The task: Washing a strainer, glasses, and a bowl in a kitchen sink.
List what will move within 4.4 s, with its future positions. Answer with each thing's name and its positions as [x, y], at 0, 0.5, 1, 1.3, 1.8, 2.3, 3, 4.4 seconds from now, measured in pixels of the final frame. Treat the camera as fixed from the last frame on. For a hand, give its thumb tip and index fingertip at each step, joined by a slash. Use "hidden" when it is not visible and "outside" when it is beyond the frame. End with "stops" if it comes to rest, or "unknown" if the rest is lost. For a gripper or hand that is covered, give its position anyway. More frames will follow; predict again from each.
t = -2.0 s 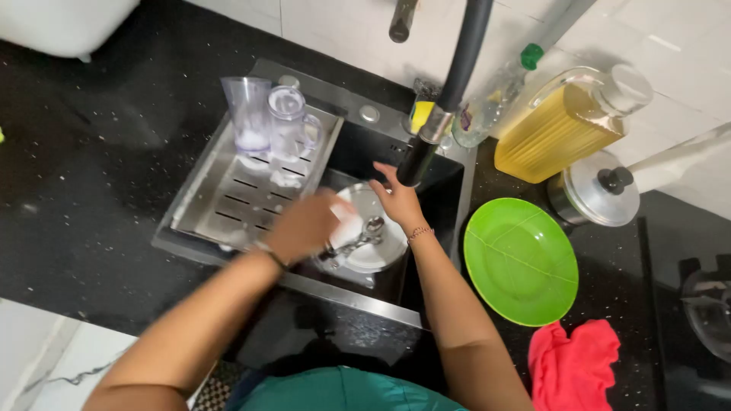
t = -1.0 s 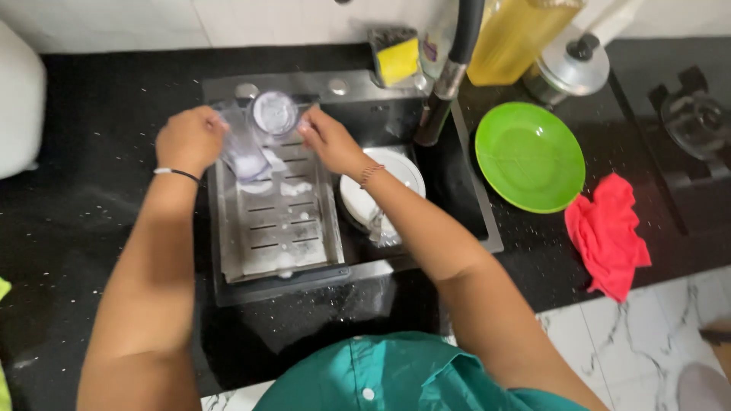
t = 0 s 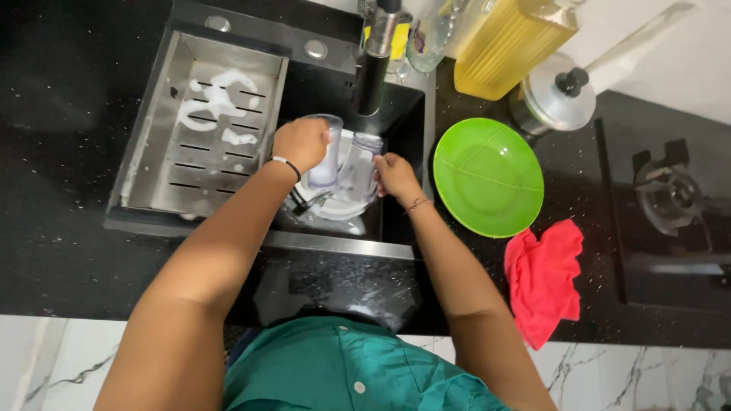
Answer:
rectangular steel strainer tray: [208, 128] [208, 128] [208, 128] [208, 128] [208, 128] [203, 136] [212, 137] [259, 152]
left hand: [328, 135]/[324, 136] [332, 139]/[330, 137] [335, 155]/[336, 125] [330, 178]/[321, 138] [154, 281]/[153, 259] [170, 282]/[171, 255] [165, 203]/[156, 179] [190, 198]/[196, 179]
right hand: [375, 158]/[375, 169] [368, 157]/[367, 167] [370, 166]/[378, 150] [371, 168]/[382, 142] [283, 172]/[282, 162] [259, 169]/[256, 169] [304, 208]/[299, 204] [412, 86]/[424, 65]

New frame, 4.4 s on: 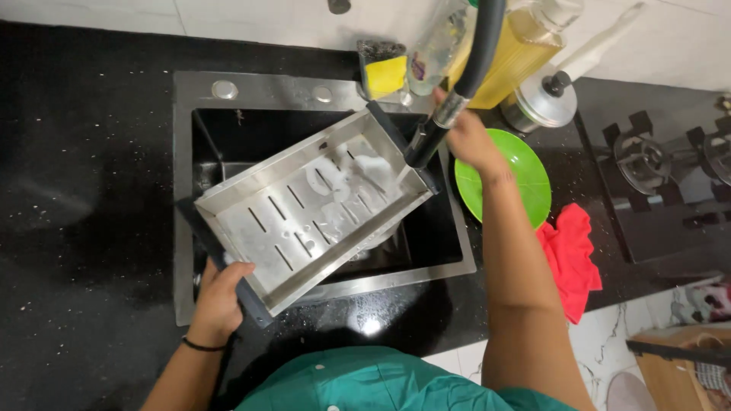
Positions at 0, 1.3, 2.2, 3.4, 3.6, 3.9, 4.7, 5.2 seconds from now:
rectangular steel strainer tray: [312, 209] [389, 187] [454, 218] [386, 219] [355, 218] [331, 229] [359, 234] [316, 213]
left hand: [247, 266]/[243, 245] [303, 193]/[300, 190] [353, 207]/[355, 203] [285, 212]/[287, 195] [253, 208]/[253, 188] [230, 218]/[233, 200] [262, 225]/[264, 200] [212, 204]/[213, 174]
right hand: [435, 122]/[438, 99] [487, 220]/[501, 185] [567, 263]/[586, 226] [505, 246]/[512, 213] [469, 247]/[478, 211] [447, 256]/[454, 222] [462, 271]/[473, 235] [423, 238]/[433, 200]

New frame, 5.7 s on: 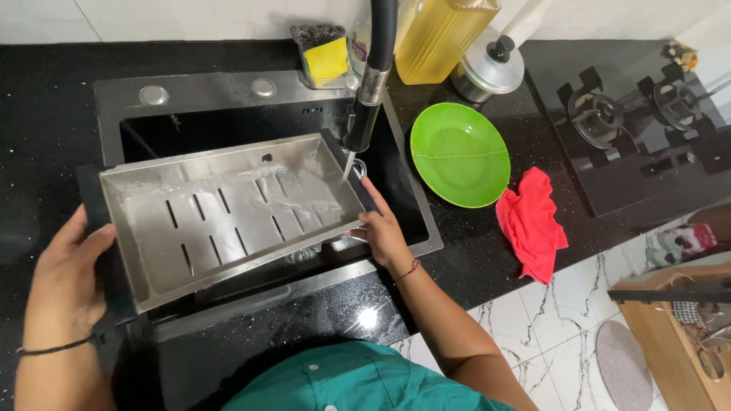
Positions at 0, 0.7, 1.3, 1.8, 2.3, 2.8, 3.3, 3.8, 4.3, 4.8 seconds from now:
rectangular steel strainer tray: [228, 219] [319, 183] [368, 194] [401, 167] [424, 149] [434, 149] [430, 147] [392, 150] [327, 163] [265, 180]
left hand: [110, 228]/[112, 198] [226, 208]/[220, 187] [285, 215]/[282, 211] [316, 190]/[316, 181] [332, 167]/[317, 147] [342, 165]/[331, 141] [337, 160]/[325, 138] [299, 159]/[286, 146] [236, 167]/[227, 151] [175, 203]/[165, 189]
right hand: [363, 219]/[363, 179] [433, 203]/[443, 160] [483, 199]/[485, 169] [511, 208]/[522, 171] [520, 221]/[538, 191] [532, 227]/[547, 201] [524, 224]/[539, 196] [487, 212]/[508, 184] [432, 196]/[448, 165] [379, 186]/[373, 169]

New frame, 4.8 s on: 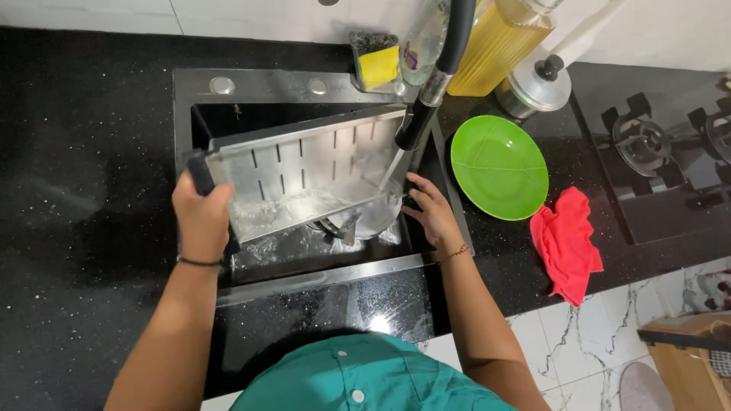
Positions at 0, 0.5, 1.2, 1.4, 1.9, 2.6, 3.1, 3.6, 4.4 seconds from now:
rectangular steel strainer tray: [311, 174] [265, 162] [214, 159] [225, 175] [225, 205] [240, 189] [270, 191] stops
left hand: [228, 186]/[221, 172] [175, 224]/[142, 188] [160, 264]/[126, 249] [181, 273]/[157, 259] [209, 304]/[218, 293] [210, 294]/[231, 303] [233, 288]/[250, 280] [361, 164]/[360, 147] [378, 183]/[386, 179]
right hand: [413, 193]/[409, 176] [405, 221]/[397, 209] [297, 219]/[296, 194] [275, 214]/[276, 205] [285, 208]/[287, 211] [284, 195]/[299, 197] [337, 246]/[329, 227] [437, 129]/[421, 133] outside

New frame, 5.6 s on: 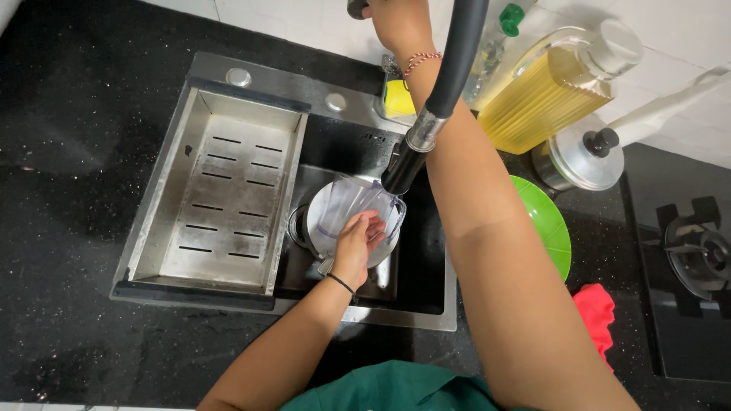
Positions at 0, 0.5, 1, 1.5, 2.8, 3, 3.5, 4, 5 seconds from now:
clear plastic tumbler: [339, 208] [339, 208] [342, 210] [346, 203] [397, 209] [395, 209] [369, 221] [353, 221] [352, 225]
left hand: [364, 217]/[376, 213] [345, 217]/[344, 208] [309, 216]/[314, 208] [309, 216]/[314, 210] [365, 215]/[356, 194] [348, 210]/[349, 193] [325, 214]/[343, 207] [311, 221]/[326, 216] [311, 222]/[332, 211]
right hand: outside [390, 37]/[394, 46] [347, 197]/[354, 184] [354, 211]/[357, 206] [433, 212]/[426, 215] [432, 209]/[424, 214] [377, 257]/[379, 247] [363, 261]/[363, 252] [362, 275]/[359, 266]

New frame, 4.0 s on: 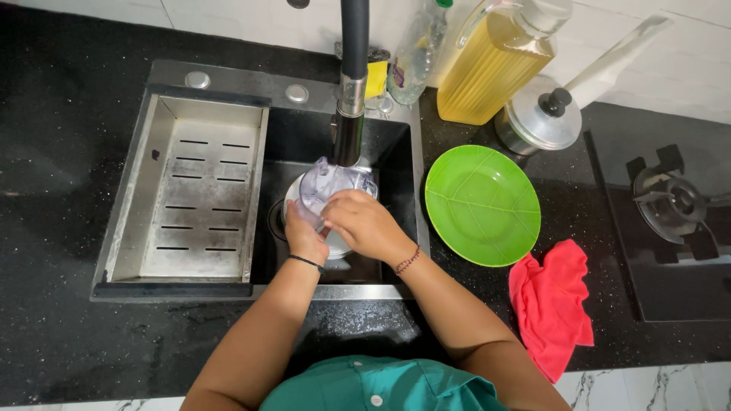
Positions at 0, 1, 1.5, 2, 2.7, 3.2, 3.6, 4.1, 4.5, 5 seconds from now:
clear plastic tumbler: [323, 194] [321, 196] [328, 191] [334, 188] [336, 187] [348, 175] [350, 179] [345, 184] [345, 181] [328, 192]
left hand: [288, 201]/[303, 196] [286, 201]/[306, 189] [293, 199]/[313, 188] [297, 198]/[314, 186] [296, 195]/[312, 186] [299, 196]/[310, 175] [313, 195]/[316, 174] [305, 192]/[311, 178] [299, 190]/[306, 177] [284, 196]/[305, 189]
right hand: [331, 225]/[329, 217] [330, 238]/[324, 228] [332, 230]/[329, 219] [340, 216]/[339, 205] [344, 206]/[343, 197] [387, 171]/[378, 175] [387, 175]/[381, 182] [383, 176]/[377, 184] [384, 174]/[375, 182] [334, 222]/[338, 213]

